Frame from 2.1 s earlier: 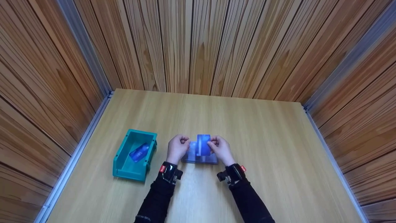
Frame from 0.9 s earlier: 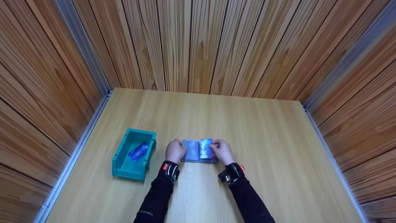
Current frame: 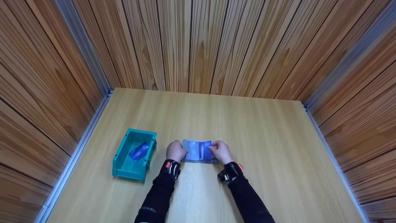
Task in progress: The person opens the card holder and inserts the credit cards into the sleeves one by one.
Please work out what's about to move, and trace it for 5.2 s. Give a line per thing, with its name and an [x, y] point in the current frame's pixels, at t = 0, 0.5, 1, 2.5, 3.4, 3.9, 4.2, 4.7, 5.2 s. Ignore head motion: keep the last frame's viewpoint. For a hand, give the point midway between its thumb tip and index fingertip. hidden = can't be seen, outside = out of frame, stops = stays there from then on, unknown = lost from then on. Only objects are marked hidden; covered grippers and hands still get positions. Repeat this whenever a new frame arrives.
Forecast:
blue credit card: [205, 151] [205, 150] [204, 150] [197, 151] [193, 150] stops
right hand: [213, 147] [213, 147] [211, 147] [205, 147] [202, 147] [201, 147] [204, 146] [211, 144] [218, 143]

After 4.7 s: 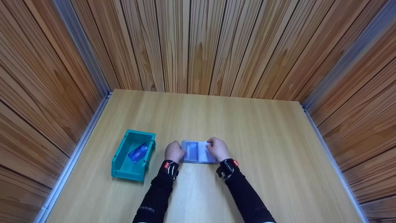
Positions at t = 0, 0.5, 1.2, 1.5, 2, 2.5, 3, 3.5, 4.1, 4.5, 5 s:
left hand: [186, 151] [186, 152] [186, 151] [186, 152] [186, 151] [185, 150] [182, 142] [175, 138] [162, 135] [156, 136] [151, 137]
right hand: [210, 145] [216, 143] [217, 149] stops

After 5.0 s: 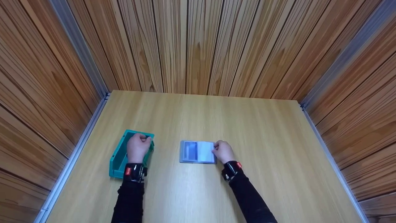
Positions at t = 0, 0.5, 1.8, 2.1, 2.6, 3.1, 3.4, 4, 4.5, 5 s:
left hand: [150, 138] [144, 138] [144, 147] stops

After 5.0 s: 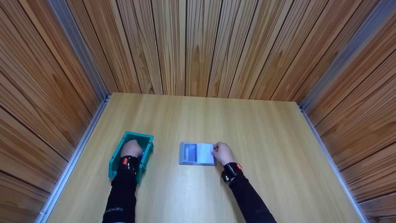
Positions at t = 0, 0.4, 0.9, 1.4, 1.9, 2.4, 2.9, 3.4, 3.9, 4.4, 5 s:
blue credit card: [142, 152] [142, 150] [140, 149] [136, 146] [140, 142] [151, 143] [166, 142] [178, 142] [186, 144] [190, 149] [191, 151]
left hand: [141, 151] [141, 147] [139, 141] [136, 135] [140, 130] [151, 130] [165, 131] [179, 131] [186, 133] [190, 139] [192, 142]
right hand: [216, 151] [217, 151] [216, 151] [217, 151] [217, 151] [217, 151] [217, 151] [217, 145] [215, 141] [215, 144] [214, 148]

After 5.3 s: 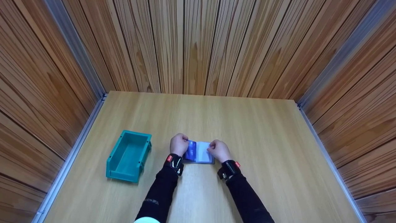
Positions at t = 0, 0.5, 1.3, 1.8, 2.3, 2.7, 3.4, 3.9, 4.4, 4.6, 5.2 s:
blue credit card: [190, 151] [191, 151] [192, 151] [193, 151] [197, 151] [200, 152] [203, 152] stops
left hand: [191, 141] [191, 143] [192, 142] [193, 142] [196, 143] [199, 144] [201, 145] [199, 144] [190, 142] [185, 142] [180, 147]

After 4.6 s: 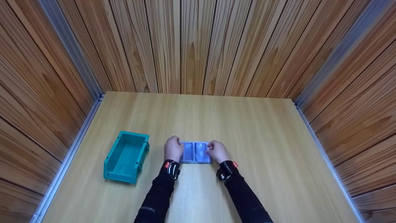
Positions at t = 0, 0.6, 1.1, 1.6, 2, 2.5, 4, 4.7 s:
left hand: [183, 142] [178, 147] [179, 150] [180, 150] [180, 150] [180, 150] [180, 151] [183, 145]
right hand: [211, 150] [211, 150] [211, 150] [210, 150] [211, 148] [219, 144] [224, 153] [223, 153]

